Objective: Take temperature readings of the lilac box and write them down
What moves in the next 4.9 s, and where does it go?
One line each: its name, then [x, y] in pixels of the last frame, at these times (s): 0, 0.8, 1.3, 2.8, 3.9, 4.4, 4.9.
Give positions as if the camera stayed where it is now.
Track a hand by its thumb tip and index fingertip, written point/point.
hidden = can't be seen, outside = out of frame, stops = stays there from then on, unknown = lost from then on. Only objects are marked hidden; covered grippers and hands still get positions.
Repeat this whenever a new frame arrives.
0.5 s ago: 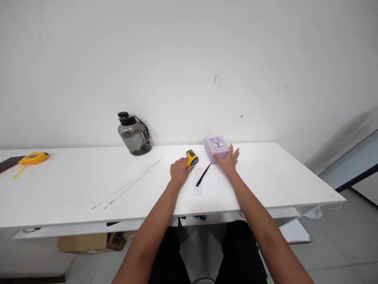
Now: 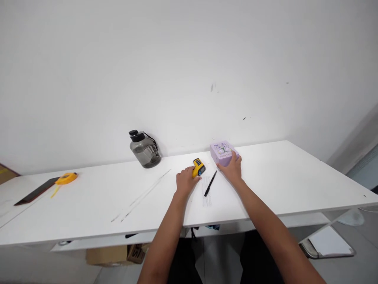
yellow and black infrared thermometer: [198, 168] [206, 165] [198, 165] [195, 165] [196, 165] [196, 164] [187, 164]
lilac box: [223, 152] [223, 149] [220, 148] [213, 151] [213, 152] [213, 152] [218, 150]
left hand: [199, 177]/[195, 167] [209, 175]/[203, 165] [197, 164]/[203, 164] [194, 161]/[202, 165] [194, 160]/[202, 165] [194, 161]/[202, 165] [185, 160]/[192, 163]
right hand: [218, 163]/[234, 151] [237, 154]/[227, 156] [234, 152]/[225, 155] [221, 158]/[220, 158] [221, 158]/[219, 159] [221, 158]/[219, 159] [226, 158]/[227, 155]

